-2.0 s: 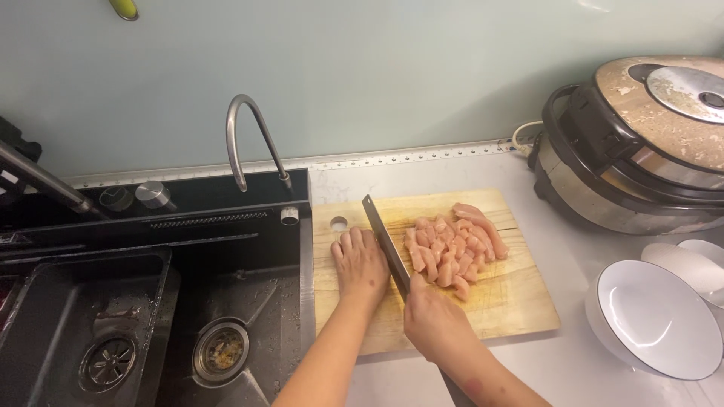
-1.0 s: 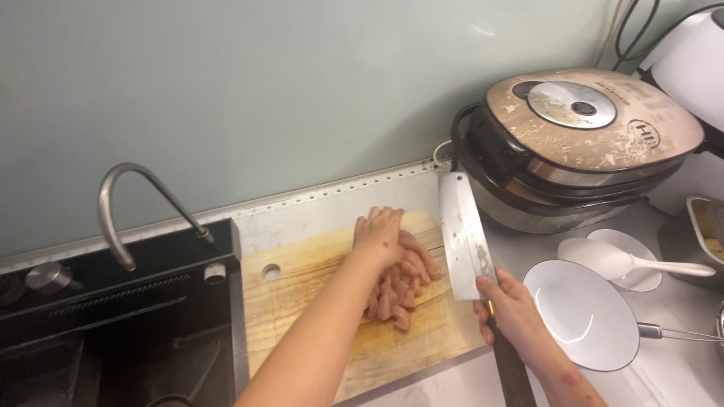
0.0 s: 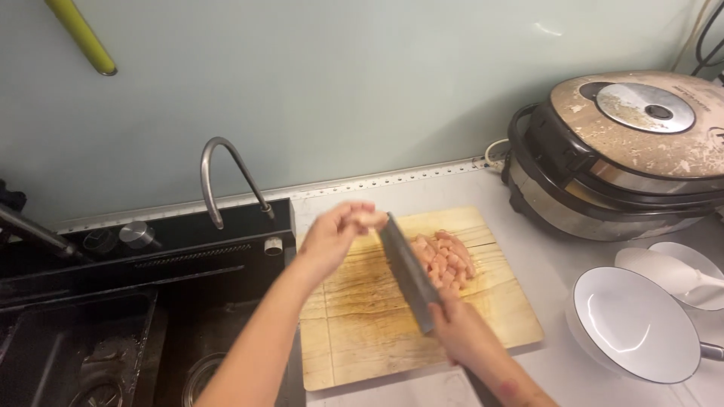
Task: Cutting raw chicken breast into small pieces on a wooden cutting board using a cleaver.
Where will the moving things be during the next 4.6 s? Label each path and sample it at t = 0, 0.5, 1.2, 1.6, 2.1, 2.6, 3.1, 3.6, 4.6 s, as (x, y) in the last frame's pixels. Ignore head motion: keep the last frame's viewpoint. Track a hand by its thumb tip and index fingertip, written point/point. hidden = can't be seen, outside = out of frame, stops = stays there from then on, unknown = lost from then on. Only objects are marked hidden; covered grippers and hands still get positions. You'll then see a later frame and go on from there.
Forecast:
steel cleaver with dark handle: (419, 291) (404, 281) (389, 271) (389, 285) (372, 271) (374, 283) (382, 272) (363, 285) (480, 260)
thick raw chicken strip: (369, 218) (370, 269) (372, 271) (367, 275) (362, 278) (357, 279) (349, 281) stops
left hand: (359, 221)/(372, 211) (359, 260)/(354, 260) (365, 260)/(359, 257) (353, 258)/(351, 263) (355, 261)/(349, 261) (345, 262)/(340, 262) (336, 257)/(334, 264) (335, 266)/(330, 265) (354, 274)/(348, 273)
right hand: (428, 305)/(426, 302) (424, 305)/(429, 304) (408, 290)/(411, 284) (408, 306)/(414, 274) (390, 286)/(396, 282) (388, 305)/(398, 315) (392, 293)/(388, 279) (380, 310)/(386, 309) (485, 268)/(479, 277)

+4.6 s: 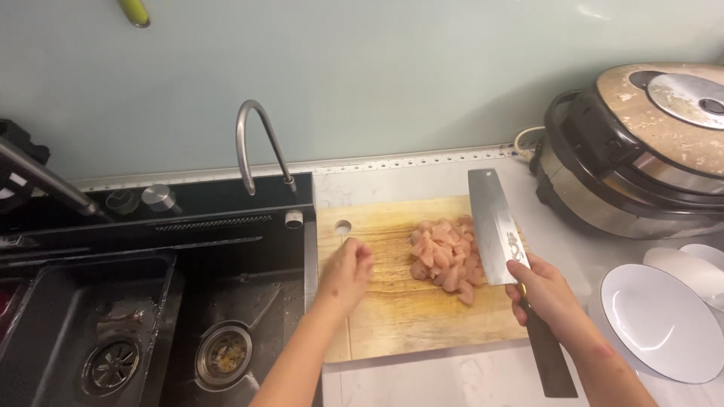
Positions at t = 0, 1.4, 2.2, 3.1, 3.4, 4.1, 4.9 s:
steel cleaver with dark handle: (502, 251) (508, 246) (548, 249) (462, 259) (432, 264) (432, 254) (429, 259)
thin raw chicken strip: hidden hidden (491, 207) (400, 263) (400, 257) (384, 262) hidden
left hand: (371, 257)/(365, 256) (440, 238)/(437, 235) (487, 198)/(492, 219) (392, 262)/(378, 264) (393, 251)/(383, 250) (366, 246)/(364, 248) (395, 264)/(389, 259)
right hand: (508, 260)/(500, 269) (519, 264)/(508, 264) (550, 262)/(539, 275) (478, 279)/(479, 274) (449, 293)/(454, 296) (445, 275)/(447, 266) (445, 287)/(449, 282)

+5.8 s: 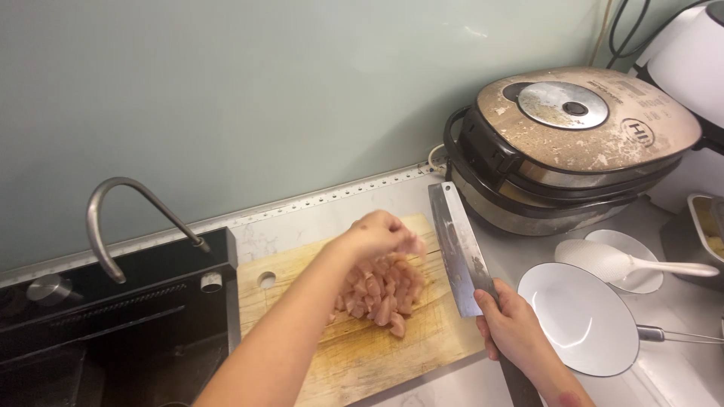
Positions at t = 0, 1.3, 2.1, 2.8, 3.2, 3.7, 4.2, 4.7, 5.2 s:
steel cleaver with dark handle: (467, 271) (352, 313) (307, 311) (401, 282) (363, 317) (363, 315) (311, 337) (363, 288) (379, 310)
short raw chicken strip: (412, 243) (310, 311) (309, 297) (308, 322) (312, 330) (310, 328) (303, 330) (305, 324) (312, 318)
left hand: (413, 237)/(413, 245) (286, 311)/(283, 306) (300, 312)/(289, 307) (310, 332)/(299, 327) (314, 331)/(308, 337) (312, 330)/(295, 328) (292, 334)/(290, 330) (308, 326)/(297, 326) (286, 352)/(273, 334)
right hand: (474, 290)/(474, 305) (376, 343)/(381, 336) (341, 333)/(341, 328) (414, 326)/(417, 295) (386, 347)/(379, 319) (385, 347)/(383, 322) (343, 376)/(342, 350) (378, 331)/(374, 307) (416, 368)/(440, 352)

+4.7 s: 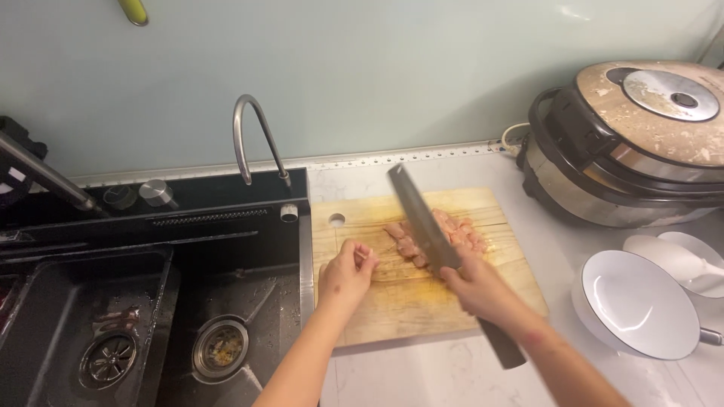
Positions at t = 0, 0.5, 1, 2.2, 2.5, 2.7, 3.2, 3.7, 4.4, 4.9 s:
steel cleaver with dark handle: (432, 235) (446, 257) (454, 280) (471, 261) (462, 251) (458, 236) (479, 239) (442, 243) (441, 273) (439, 299)
short raw chicken strip: (369, 260) (376, 256) (376, 256) (399, 260) (509, 273) (603, 284) stops
oblong raw chicken piece: hidden hidden hidden hidden hidden hidden (403, 225) (373, 268) stops
left hand: (375, 259)/(364, 258) (355, 276)/(345, 259) (347, 287)/(340, 272) (405, 271)/(405, 257) (615, 259)/(622, 233) (570, 242)/(581, 221) (396, 238)/(396, 226) (359, 279)/(349, 251) (344, 290)/(343, 272) (340, 270)/(339, 258)
right hand: (442, 275)/(438, 256) (476, 312)/(498, 306) (479, 358)/(489, 349) (494, 315)/(492, 322) (488, 305)/(485, 320) (496, 303)/(493, 317) (493, 290)/(496, 310) (468, 312)/(480, 321) (474, 346)/(488, 343) (475, 356)/(487, 350)

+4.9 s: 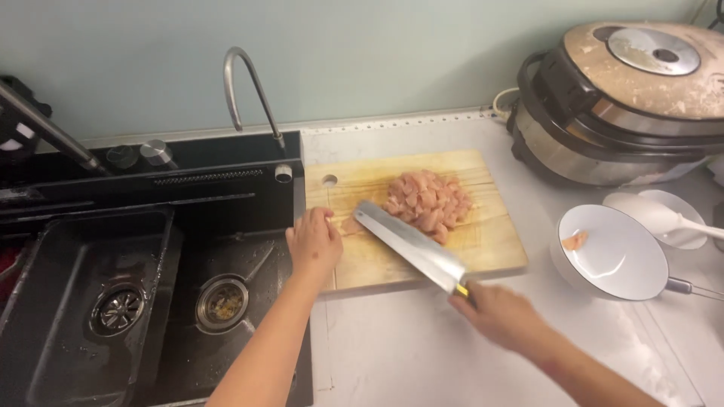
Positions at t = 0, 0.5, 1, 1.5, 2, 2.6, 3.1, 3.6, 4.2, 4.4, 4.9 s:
steel cleaver with dark handle: (423, 252) (438, 218) (449, 198) (470, 205) (462, 204) (426, 237) (424, 251) (447, 192) (453, 189) (468, 194) (459, 198)
oblong raw chicken piece: (352, 226) (366, 211) (432, 181) (599, 247) (599, 247) (599, 247) (599, 247) (599, 247) hidden hidden hidden
small raw chicken piece: hidden hidden hidden hidden (389, 213) hidden hidden (388, 209) (614, 245) stops
small raw chicken piece: hidden hidden hidden hidden hidden hidden hidden hidden hidden (399, 181) (373, 210)
left hand: (330, 226)/(329, 215) (359, 224)/(352, 212) (442, 191)/(437, 176) (444, 183)/(459, 169) (383, 216)/(385, 204) (334, 239)/(334, 222) (339, 230)/(340, 216) (378, 221)/(390, 205) (535, 196)/(561, 184) (396, 194)/(403, 185) (374, 216)/(371, 205)
right hand: (454, 300)/(467, 298) (459, 264)/(472, 288) (463, 246)/(460, 260) (480, 248)/(478, 269) (472, 249)/(477, 274) (452, 286)/(461, 306) (446, 292)/(459, 304) (469, 232)/(467, 261) (488, 248)/(481, 271) (486, 235)/(482, 264) (478, 243)/(477, 271)

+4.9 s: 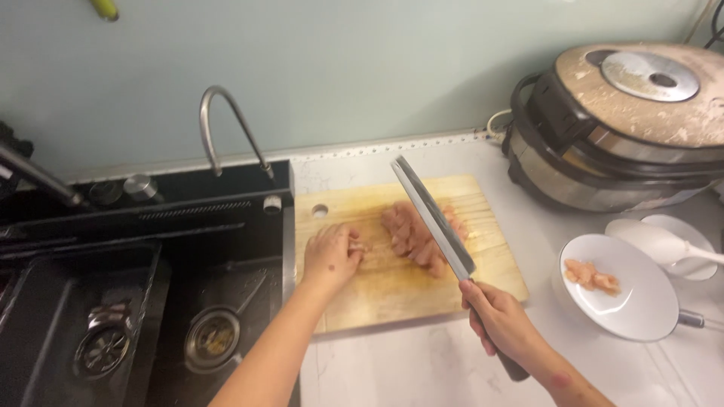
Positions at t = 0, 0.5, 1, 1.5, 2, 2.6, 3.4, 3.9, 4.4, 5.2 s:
steel cleaver with dark handle: (446, 234) (408, 263) (422, 296) (440, 238) (469, 243) (458, 228) (421, 286) (430, 257) (428, 294) (464, 263)
small raw chicken piece: (359, 246) (351, 245) (351, 245) (376, 241) (604, 290) (604, 290) (604, 290) hidden hidden hidden
raw chicken chunk: hidden hidden hidden hidden hidden (369, 224) (353, 257) (353, 257) (353, 257) (469, 223)
left hand: (359, 252)/(357, 241) (324, 278)/(316, 252) (323, 269)/(320, 247) (378, 246)/(381, 234) (468, 208)/(483, 200) (371, 231)/(368, 224) (333, 284)/(322, 258) (332, 287)/(325, 263) (332, 280)/(325, 263) (476, 233)/(472, 227)
right hand: (466, 282)/(467, 311) (433, 313)/(453, 334) (452, 346)/(467, 348) (461, 284)/(465, 314) (484, 280)/(482, 311) (477, 279)/(478, 308) (444, 334)/(464, 344) (456, 323)/(471, 328) (456, 340)/(470, 349) (477, 301)/(484, 334)

